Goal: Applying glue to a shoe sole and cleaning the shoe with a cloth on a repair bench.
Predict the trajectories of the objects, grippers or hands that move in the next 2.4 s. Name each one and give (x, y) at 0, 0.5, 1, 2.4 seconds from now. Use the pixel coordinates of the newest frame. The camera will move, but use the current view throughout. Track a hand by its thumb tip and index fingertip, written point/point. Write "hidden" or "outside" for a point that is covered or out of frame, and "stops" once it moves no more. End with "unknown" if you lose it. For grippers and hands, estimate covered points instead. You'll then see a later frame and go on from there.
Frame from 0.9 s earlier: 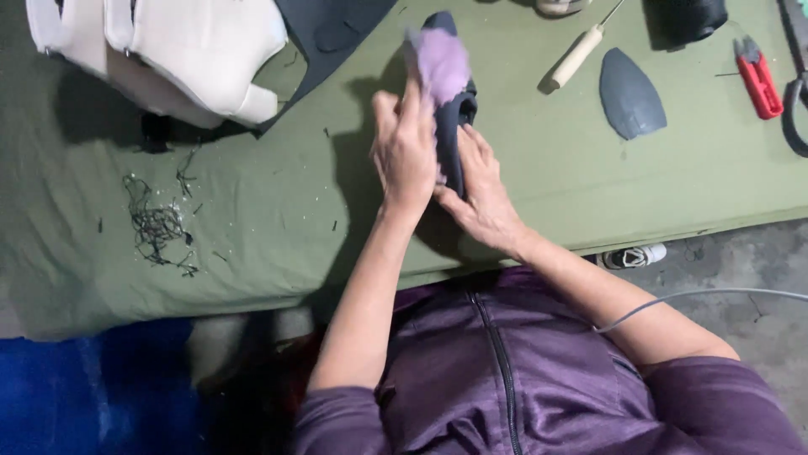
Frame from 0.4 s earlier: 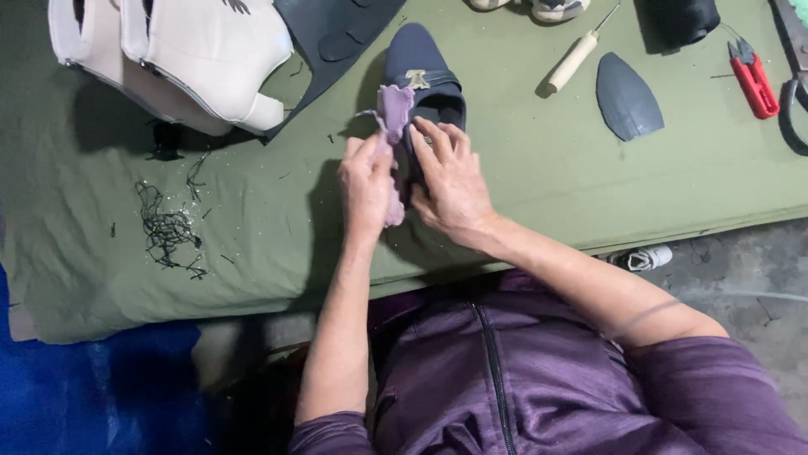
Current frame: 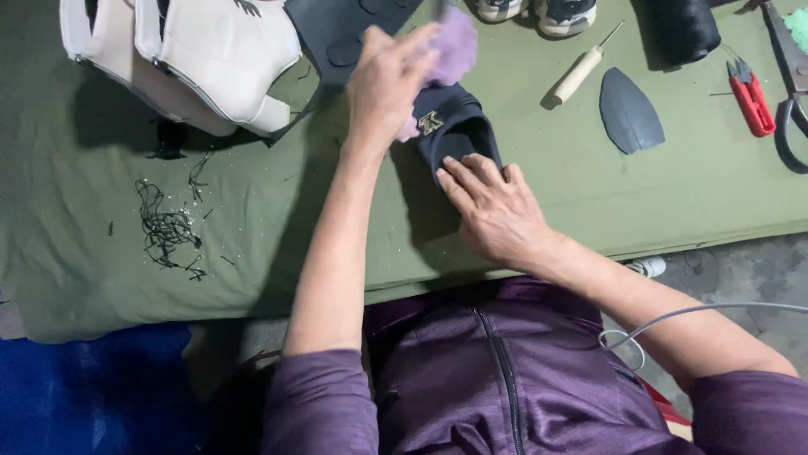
light purple cloth: (444, 53) (423, 70) (318, 160) (101, 187)
left hand: (431, 54)/(433, 26) (423, 73)/(405, 92) (333, 202)/(329, 184) (138, 212)/(142, 199)

